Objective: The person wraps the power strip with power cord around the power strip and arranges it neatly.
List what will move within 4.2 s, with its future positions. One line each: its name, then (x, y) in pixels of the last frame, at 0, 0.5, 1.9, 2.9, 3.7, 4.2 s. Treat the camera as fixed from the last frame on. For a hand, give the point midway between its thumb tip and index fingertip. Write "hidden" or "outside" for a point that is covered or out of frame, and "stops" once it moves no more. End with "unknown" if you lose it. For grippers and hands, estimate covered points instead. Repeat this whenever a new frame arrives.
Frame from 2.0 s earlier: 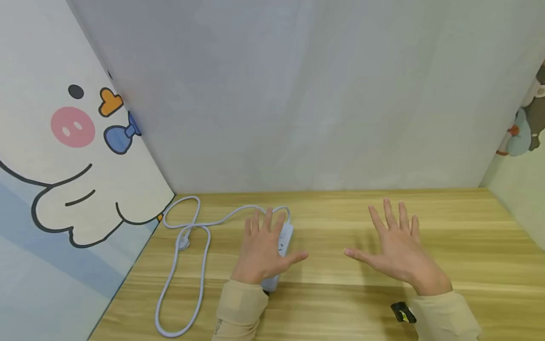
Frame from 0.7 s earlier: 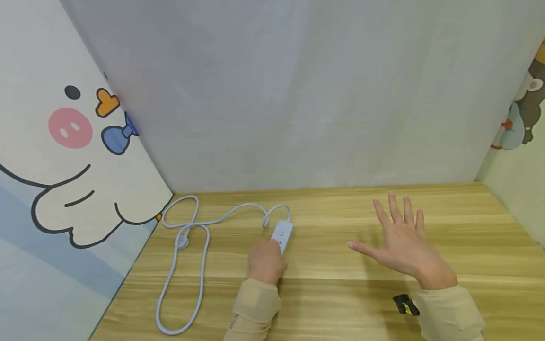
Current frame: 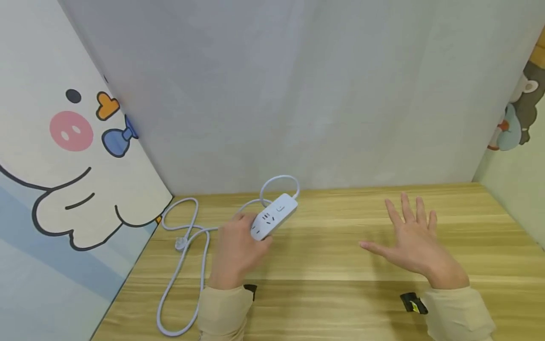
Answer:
white power strip with cord: (267, 222) (271, 238) (277, 279) (198, 192) (272, 238) (296, 273)
left hand: (263, 224) (273, 240) (278, 279) (203, 197) (263, 234) (286, 260)
right hand: (365, 216) (369, 218) (293, 244) (362, 235) (390, 254) (411, 199)

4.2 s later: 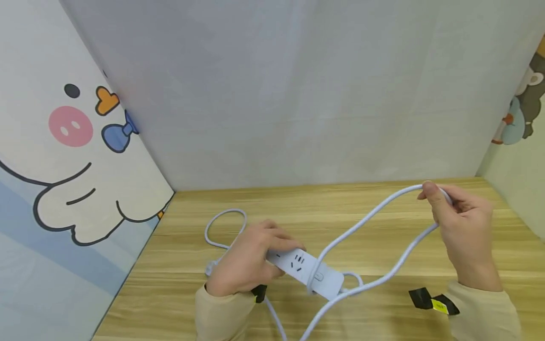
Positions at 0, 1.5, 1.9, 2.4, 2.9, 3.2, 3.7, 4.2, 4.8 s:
white power strip with cord: (298, 265) (258, 202) (243, 192) (222, 188) (204, 187) (205, 187) (237, 187) (275, 222) (312, 258)
left hand: (287, 252) (261, 201) (245, 191) (226, 187) (209, 186) (210, 185) (231, 188) (269, 217) (305, 252)
right hand: (411, 190) (361, 208) (359, 210) (356, 216) (355, 216) (354, 236) (359, 262) (375, 225) (384, 192)

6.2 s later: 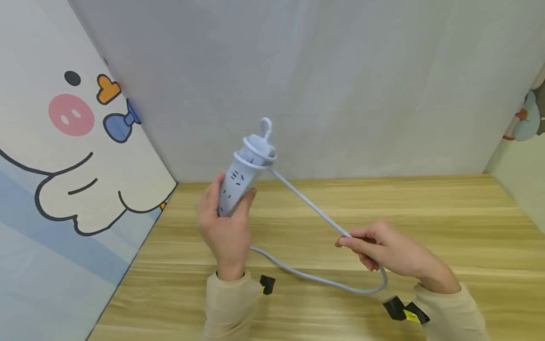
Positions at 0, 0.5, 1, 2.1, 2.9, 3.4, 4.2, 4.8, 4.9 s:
white power strip with cord: (240, 179) (250, 182) (271, 202) (306, 258) (295, 214) (268, 187) (244, 182) (241, 180) (235, 180)
left hand: (241, 181) (240, 182) (261, 201) (299, 251) (290, 213) (267, 191) (244, 183) (238, 184) (235, 184)
right hand: (332, 244) (337, 268) (344, 239) (354, 207) (344, 227) (322, 230) (339, 240) (343, 247) (345, 246)

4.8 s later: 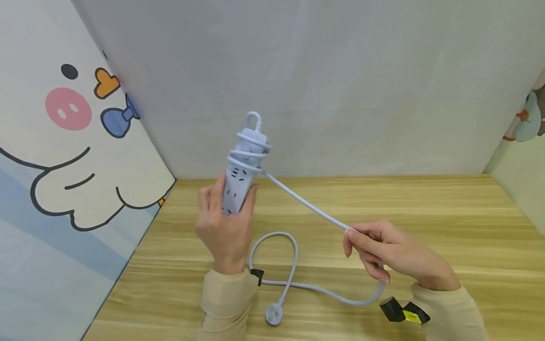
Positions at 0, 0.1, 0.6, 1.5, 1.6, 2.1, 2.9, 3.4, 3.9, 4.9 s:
white power strip with cord: (241, 175) (235, 175) (270, 192) (331, 259) (334, 266) (352, 294) (288, 191) (267, 180) (238, 181) (312, 260)
left hand: (238, 179) (234, 179) (261, 194) (313, 257) (318, 262) (334, 283) (287, 197) (263, 183) (234, 185) (298, 257)
right hand: (344, 243) (345, 242) (345, 249) (371, 202) (369, 202) (342, 215) (335, 220) (331, 224) (332, 231) (351, 215)

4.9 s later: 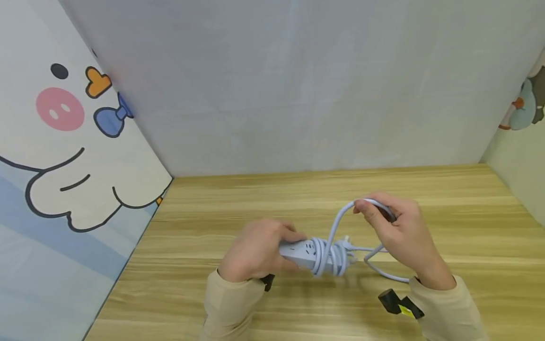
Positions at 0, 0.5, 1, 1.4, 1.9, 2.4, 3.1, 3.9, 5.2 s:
white power strip with cord: (311, 253) (328, 268) (309, 221) (278, 186) (257, 175) (258, 188) (320, 268) (279, 197) (272, 202)
left hand: (297, 250) (314, 265) (303, 225) (274, 193) (252, 180) (253, 192) (306, 262) (276, 200) (264, 201)
right hand: (348, 207) (342, 205) (341, 217) (329, 221) (331, 234) (360, 216) (367, 193) (342, 209) (342, 226)

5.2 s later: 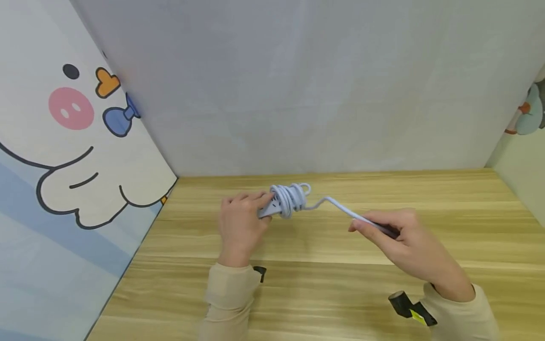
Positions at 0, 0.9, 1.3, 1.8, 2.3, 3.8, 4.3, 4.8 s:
white power strip with cord: (277, 203) (256, 185) (304, 219) (323, 260) (312, 250) (276, 182) (305, 201) (335, 235)
left hand: (268, 202) (253, 189) (293, 216) (311, 256) (303, 244) (272, 184) (295, 203) (322, 234)
right hand: (346, 227) (339, 249) (355, 219) (376, 194) (367, 195) (327, 252) (338, 229) (359, 200)

